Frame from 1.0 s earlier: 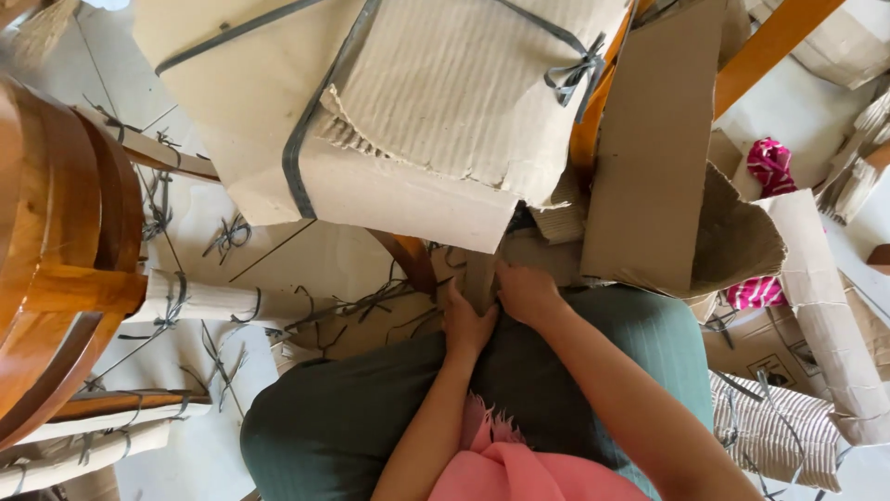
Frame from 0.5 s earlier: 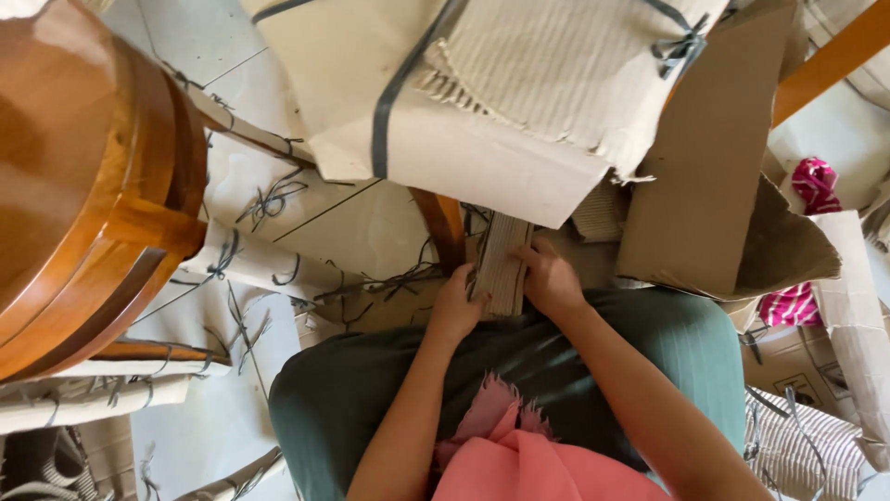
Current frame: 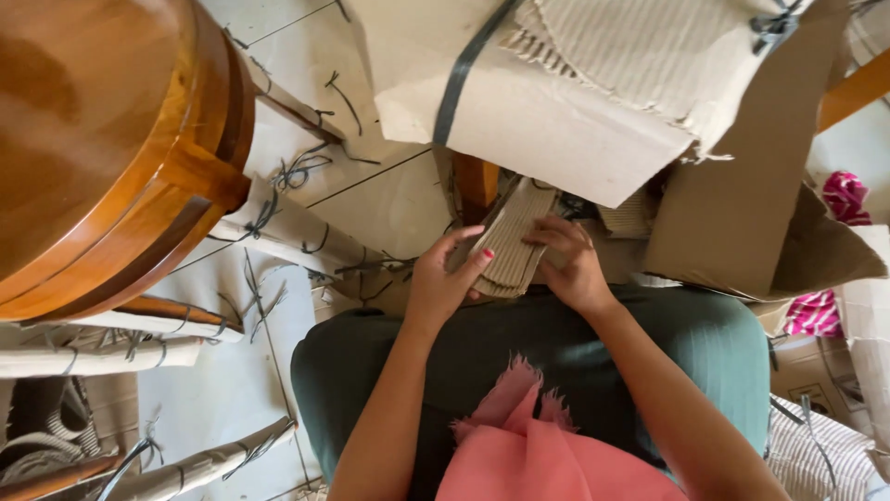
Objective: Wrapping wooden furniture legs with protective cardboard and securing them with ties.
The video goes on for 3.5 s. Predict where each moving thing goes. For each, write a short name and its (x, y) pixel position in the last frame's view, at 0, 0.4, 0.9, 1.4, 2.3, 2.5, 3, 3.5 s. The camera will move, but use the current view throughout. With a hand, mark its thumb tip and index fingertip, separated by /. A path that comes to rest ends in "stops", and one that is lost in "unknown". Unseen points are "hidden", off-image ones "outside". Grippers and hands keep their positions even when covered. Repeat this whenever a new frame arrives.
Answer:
corrugated cardboard strip: (512, 239) (459, 244) (466, 210) (462, 193) (470, 193) stops
brown cardboard strip: hidden hidden hidden (486, 223) (512, 213) (529, 212) (544, 215) (544, 215)
short black tie: hidden hidden hidden hidden hidden hidden (526, 285) (499, 273)
left hand: (492, 251)/(482, 228) (444, 244)/(421, 197) (474, 216)/(462, 201) (476, 215)/(466, 189) (481, 202)/(455, 191) (480, 203)/(454, 192) (480, 206)/(454, 194) (492, 284)/(507, 249)
right hand: (544, 256)/(527, 236) (497, 250)/(494, 246) (479, 236)/(509, 186) (564, 221)/(596, 201) (522, 245)/(513, 236) (529, 251)/(527, 249) (525, 257)/(531, 252) (507, 278)/(504, 275)

